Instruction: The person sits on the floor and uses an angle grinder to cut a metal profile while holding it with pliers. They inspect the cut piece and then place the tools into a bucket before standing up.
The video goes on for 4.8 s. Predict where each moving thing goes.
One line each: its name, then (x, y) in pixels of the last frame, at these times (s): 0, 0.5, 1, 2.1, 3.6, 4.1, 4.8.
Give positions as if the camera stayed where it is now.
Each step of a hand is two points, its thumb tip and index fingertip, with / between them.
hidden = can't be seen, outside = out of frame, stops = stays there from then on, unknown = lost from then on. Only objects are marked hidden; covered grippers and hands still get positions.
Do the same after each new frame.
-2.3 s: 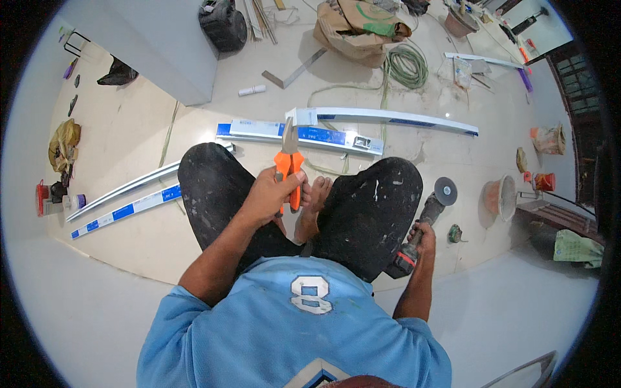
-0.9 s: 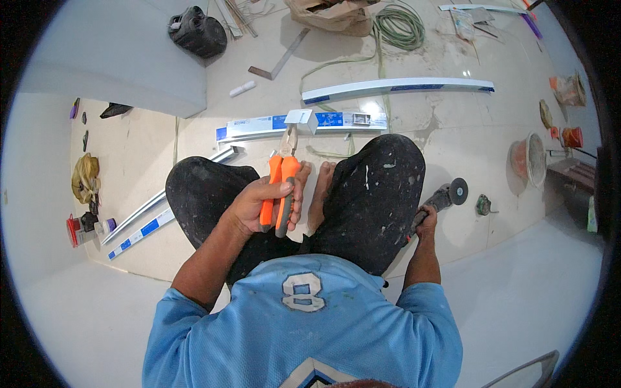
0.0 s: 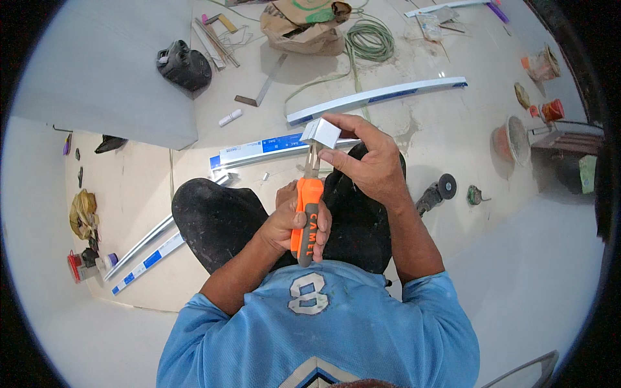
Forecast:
orange-handled pliers: (310, 189) (300, 205) (296, 197) (295, 199) (285, 158) (292, 156) (294, 159)
cordless angle grinder: (430, 199) (430, 199) (430, 199) (430, 199) (334, 162) (296, 119) (306, 144)
small white metal cap piece: (321, 133) (325, 123) (319, 135) (308, 153) (272, 127) (275, 140) (278, 142)
left hand: (295, 214)/(324, 224) (307, 225)/(331, 205) (305, 212)/(312, 222) (313, 214)/(315, 218) (266, 158)/(302, 164) (279, 158)/(304, 155) (281, 161)/(304, 157)
right hand: (326, 157)/(333, 118) (330, 142)/(334, 119) (327, 154)/(324, 126) (323, 167)/(310, 137) (330, 192)/(344, 170) (301, 137)/(313, 119) (316, 162)/(328, 143)

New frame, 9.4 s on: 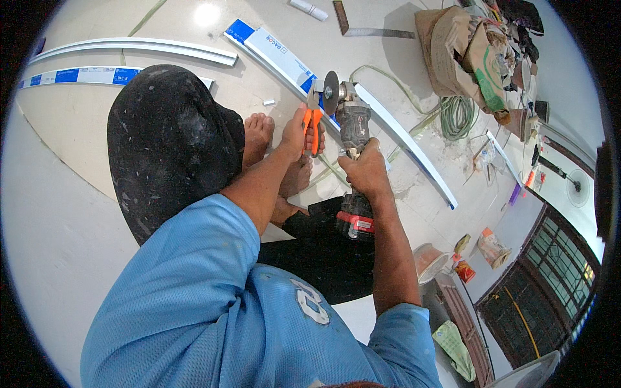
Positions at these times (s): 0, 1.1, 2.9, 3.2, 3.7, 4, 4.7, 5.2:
orange-handled pliers: (312, 115) (312, 115) (307, 114) (296, 75) stops
cordless angle grinder: (356, 138) (356, 136) (401, 144) (404, 134) (380, 144) (376, 143) stops
small white metal cap piece: (318, 85) (319, 86) (332, 99) (321, 92) stops
left hand: (301, 104)/(321, 122) (302, 104)/(320, 127) (303, 131)/(298, 110) (280, 76)/(297, 66) (288, 66)/(296, 65) stops
right hand: (346, 158)/(366, 150) (346, 155)/(366, 149) (382, 154)/(391, 152) (392, 154)/(407, 137) (378, 165)/(389, 142) (375, 165)/(387, 140) stops

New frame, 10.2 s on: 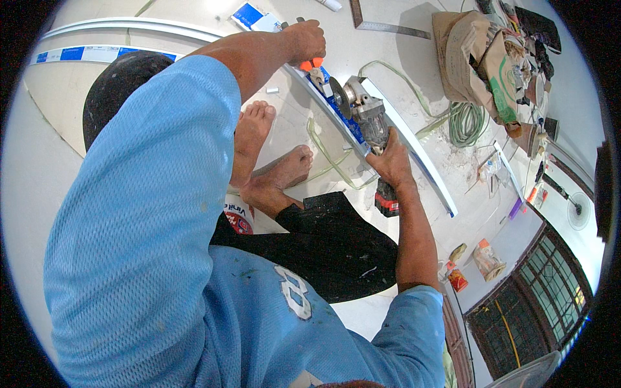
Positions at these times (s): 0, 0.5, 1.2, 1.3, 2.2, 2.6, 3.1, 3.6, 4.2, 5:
orange-handled pliers: (311, 64) (310, 63) (307, 83) (315, 99) (316, 144) (331, 163) (320, 174) (324, 174) (332, 187) hidden
cordless angle grinder: (375, 134) (397, 138) (388, 209) (380, 214) (378, 226) (376, 223) (367, 223) stops
small white metal cap piece: (328, 89) (325, 90) (340, 96) (348, 109) (345, 146) (354, 153) (340, 173) (345, 168) (354, 179) (356, 171)
white aluminium tube profile with blue label: (333, 102) (333, 102) (333, 102) (333, 102) (333, 102) (333, 102) (333, 102) (333, 102) (333, 102) (362, 112)
short hollow aluminium offcut: hidden (379, 154) (379, 154) (379, 154) (379, 154) (379, 154) (383, 153) (390, 182) stops
left hand: (300, 56)/(307, 55) (301, 56)/(307, 54) (288, 87)/(301, 76) (297, 104)/(307, 92) (309, 157)/(306, 137) (326, 182)/(315, 169) (314, 183)/(308, 167) (318, 188)/(309, 172) (318, 191)/(317, 181) (376, 150)/(400, 140)
right hand: (371, 154)/(387, 134) (383, 159)/(395, 138) (373, 215)/(374, 213) (362, 214)/(364, 212) (362, 169)/(362, 168) (339, 199)/(335, 197) (370, 154)/(385, 157) (378, 185)/(373, 191) (331, 191)/(324, 187) (351, 179)/(361, 179)

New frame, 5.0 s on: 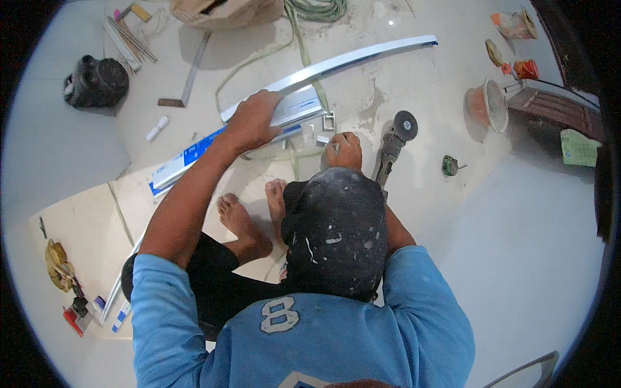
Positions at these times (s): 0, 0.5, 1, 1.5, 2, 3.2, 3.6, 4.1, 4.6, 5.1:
small white metal cap piece: (323, 141) (305, 163) (210, 295) (168, 328) (167, 310) (182, 315) (179, 324) (176, 299) (199, 312) (195, 315)
white aluminium tube profile with blue label: (243, 131) (180, 134) (198, 193) (179, 218) (182, 218) (190, 232) (194, 229) (198, 229) (209, 268) (213, 298)
left hand: (278, 130)/(278, 101) (182, 182)/(150, 131) (187, 248)/(161, 200) (182, 265)/(148, 223) (184, 259)/(141, 224) (189, 254)/(146, 242) (194, 254)/(152, 242) (201, 256)/(157, 241) (216, 290)/(160, 276) (219, 329)/(191, 300)
right hand: (327, 149)/(335, 138) (317, 137)/(322, 130) (230, 294)/(192, 276) (171, 336)/(133, 302) (167, 309)/(137, 290) (212, 329)/(163, 304) (206, 331)/(151, 316) (206, 312)/(155, 290) (220, 326)/(171, 285) (231, 332)/(199, 309)

